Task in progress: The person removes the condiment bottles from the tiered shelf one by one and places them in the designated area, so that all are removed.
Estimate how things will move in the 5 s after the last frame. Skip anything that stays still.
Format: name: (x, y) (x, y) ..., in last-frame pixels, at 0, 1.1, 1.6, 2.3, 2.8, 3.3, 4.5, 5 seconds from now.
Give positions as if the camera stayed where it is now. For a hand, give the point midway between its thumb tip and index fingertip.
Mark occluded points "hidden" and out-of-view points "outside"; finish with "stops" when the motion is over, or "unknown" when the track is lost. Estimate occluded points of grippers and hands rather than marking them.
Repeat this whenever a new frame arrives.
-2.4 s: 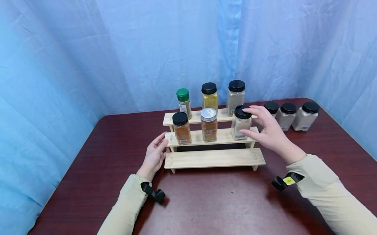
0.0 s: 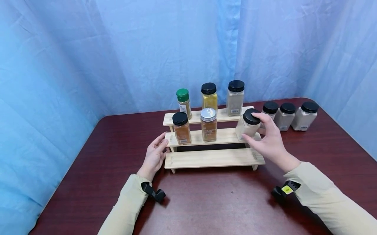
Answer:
black-lidded jar of cream powder: (248, 125) (277, 128) (277, 133) (278, 135) (275, 134) stops
right hand: (250, 124) (279, 127) (279, 131) (279, 132) (276, 130) (274, 129) (281, 123) (286, 119)

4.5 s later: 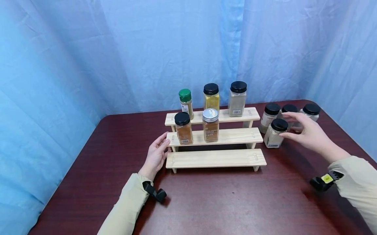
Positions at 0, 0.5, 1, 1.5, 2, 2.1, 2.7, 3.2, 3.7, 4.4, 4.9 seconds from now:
right hand: (283, 125) (287, 121) (275, 127) (253, 131) (236, 130) (233, 129) (220, 124) (213, 124) (213, 124) stops

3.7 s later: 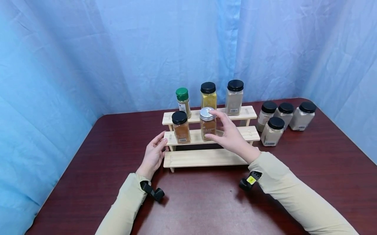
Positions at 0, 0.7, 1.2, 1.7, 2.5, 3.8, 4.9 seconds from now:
silver-lidded jar of brown spice: (208, 125) (208, 124) (208, 126) (212, 126) (234, 134) (273, 146) (297, 140)
right hand: (210, 123) (209, 123) (209, 126) (213, 126) (236, 136) (277, 145) (302, 139)

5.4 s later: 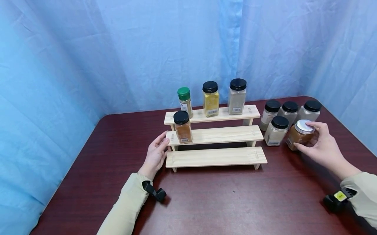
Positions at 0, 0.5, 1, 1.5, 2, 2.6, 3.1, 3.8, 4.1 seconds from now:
silver-lidded jar of brown spice: (300, 135) (297, 134) (297, 132) stops
right hand: (306, 134) (301, 132) (301, 129) (300, 128) (300, 126) (299, 126) (302, 124) (301, 113) (273, 119)

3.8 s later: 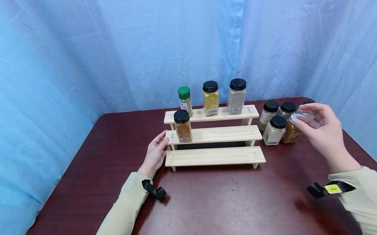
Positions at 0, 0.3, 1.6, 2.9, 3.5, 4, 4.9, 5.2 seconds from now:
black-lidded jar of orange spice: (183, 127) (183, 127) (183, 127) (183, 126) (182, 129) (188, 132) (212, 148) (224, 153)
right hand: (299, 113) (272, 119) (190, 124) (186, 125) (186, 129) (192, 132) (216, 148) (227, 152)

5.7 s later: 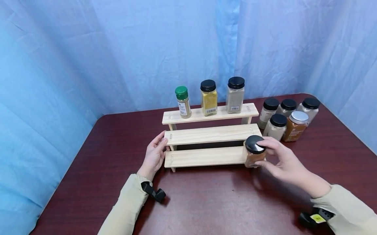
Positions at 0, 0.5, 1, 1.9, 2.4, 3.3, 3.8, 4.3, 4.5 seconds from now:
black-lidded jar of orange spice: (254, 151) (284, 149) (304, 145) (322, 129) (320, 128) (318, 125) stops
right hand: (258, 152) (291, 148) (310, 141) (331, 125) (327, 123) (324, 119) (327, 124) (325, 119) (331, 115)

